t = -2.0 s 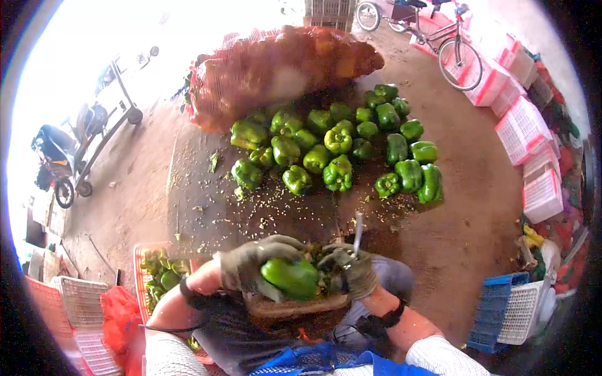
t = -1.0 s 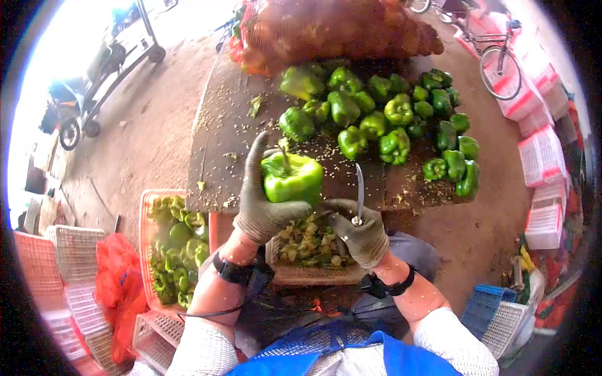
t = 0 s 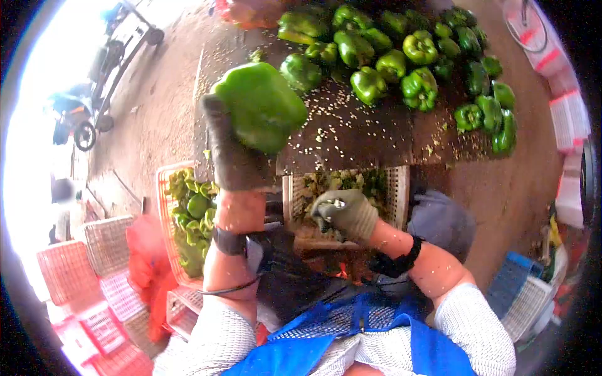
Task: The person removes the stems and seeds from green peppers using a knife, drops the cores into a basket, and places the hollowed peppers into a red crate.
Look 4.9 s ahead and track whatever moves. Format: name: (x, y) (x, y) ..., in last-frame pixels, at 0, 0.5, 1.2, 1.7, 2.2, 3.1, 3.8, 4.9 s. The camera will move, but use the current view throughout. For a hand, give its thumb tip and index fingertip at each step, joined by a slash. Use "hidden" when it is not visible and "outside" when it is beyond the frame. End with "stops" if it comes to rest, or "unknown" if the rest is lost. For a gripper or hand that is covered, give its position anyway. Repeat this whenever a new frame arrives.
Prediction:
curved knife: (337, 204) (356, 152) (398, 147) (397, 122) (184, 173) (379, 117) (388, 122) (407, 119)
large green bell pepper: (261, 106) (330, 157) (339, 188) (352, 142) (325, 222) (338, 135) (324, 122) (364, 159)
left hand: (204, 102)/(244, 78) (349, 179)/(306, 123) (306, 214)/(328, 167) (304, 208)/(306, 152) (283, 291)/(283, 181) (319, 154)/(319, 159) (347, 146)/(332, 111) (344, 235)/(358, 195)
right hand: (317, 209)/(313, 211) (326, 193)/(347, 141) (372, 204)/(366, 169) (392, 171)/(384, 166) (182, 203)/(189, 194) (352, 156)/(347, 125) (356, 156)/(365, 118) (376, 155)/(372, 134)

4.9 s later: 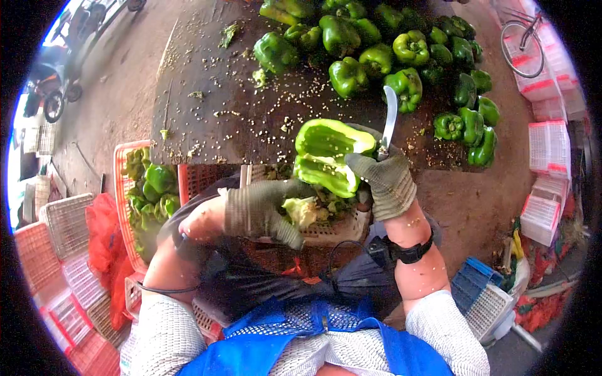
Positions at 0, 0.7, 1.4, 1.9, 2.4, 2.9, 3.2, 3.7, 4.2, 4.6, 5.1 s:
curved knife: (388, 122) (344, 148) (336, 135) (368, 129) (370, 146) (332, 141) (306, 157) (290, 191) (327, 144) (326, 132) (381, 121)
large green bell pepper: (332, 157) (162, 154) (155, 179) hidden hidden hidden hidden hidden hidden hidden hidden
round green bell pepper: (276, 53) (276, 53) (276, 53) (291, 72) (307, 124) (276, 133) (290, 147) (265, 117) (298, 150) (297, 158) (308, 146)
left hand: (303, 244)/(322, 198) (156, 190)/(146, 172) (144, 122)/(140, 104) (300, 82)/(305, 53) (330, 143)/(303, 80) (312, 170)/(266, 96) (319, 192)/(281, 107) (239, 80)/(259, 85) (307, 145)/(295, 126) (300, 131)/(304, 122) (250, 97)/(285, 104)
right hand: (348, 157)/(346, 133) (323, 183)/(302, 159) (306, 167)/(300, 159) (344, 163)/(339, 149) (346, 189)/(338, 181) (314, 185)/(310, 183) (293, 204)/(286, 195) (273, 213)/(274, 211) (297, 181)/(304, 151) (302, 174)/(313, 156) (339, 168)/(330, 153)

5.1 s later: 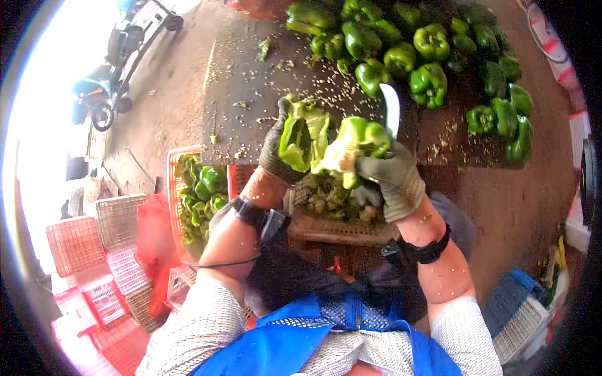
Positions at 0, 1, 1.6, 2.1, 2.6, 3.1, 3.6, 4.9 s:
curved knife: (390, 113) (370, 99) (369, 129) (353, 152) (364, 127) (391, 114) (385, 120) (395, 140)
round green bell pepper: (334, 143) (289, 135) (346, 145) (336, 202) (327, 160) (352, 152) (184, 188) hidden
left hand: (279, 103)/(310, 106) (179, 176)/(177, 174) (342, 180)/(343, 156) (345, 234)/(363, 197) (315, 171)/(332, 146) (321, 133)/(321, 129) (327, 172)/(347, 142) (310, 20)/(312, 3)
right hand: (352, 158)/(347, 146) (359, 135)/(352, 140) (345, 153)/(338, 149) (333, 186)/(334, 179) (341, 155)/(332, 147) (354, 139)/(351, 137) (356, 156)/(356, 140) (372, 162)/(362, 158)

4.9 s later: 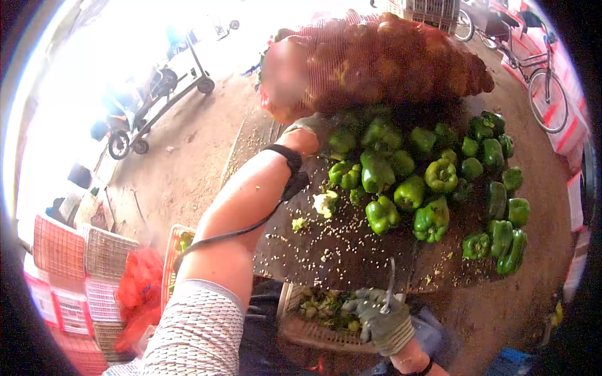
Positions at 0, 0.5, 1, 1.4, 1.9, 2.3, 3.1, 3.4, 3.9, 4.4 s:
curved knife: (389, 285) (372, 294) (365, 301) (360, 305) (320, 297) (358, 275) (386, 268) (374, 273) (378, 266) (392, 270)
long green bell pepper: (340, 139) (343, 157) (323, 277) (337, 279) (284, 223) (330, 263) (338, 265) (331, 281) (347, 285) (357, 286)
left hand: (332, 141)/(337, 121) (347, 161)/(355, 147) (315, 293)/(311, 251) (326, 300)/(310, 255) (269, 227)/(293, 221) (328, 280)/(326, 252) (286, 230)/(333, 237) (279, 251)/(325, 251) (245, 228)/(259, 223) (207, 221)/(219, 222)
right hand: (365, 304)/(357, 296) (351, 315)/(352, 304) (340, 333)/(333, 325) (332, 327)/(330, 300) (309, 313)/(309, 307) (333, 301)/(342, 276) (350, 296)/(355, 274) (340, 302)/(346, 274) (347, 293)/(346, 280) (359, 296)/(360, 284)

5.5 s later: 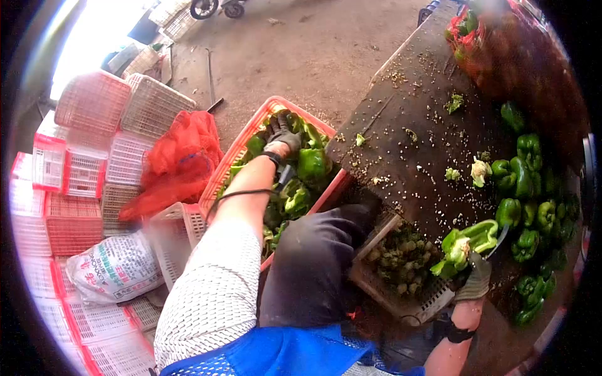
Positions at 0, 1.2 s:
curved knife: (499, 241) (505, 264)
long green bell pepper: (466, 245) (497, 271)
left hand: (306, 130)/(285, 112) (487, 290)/(500, 279)
right hand: (471, 251)/(467, 249) (484, 275)/(473, 271)

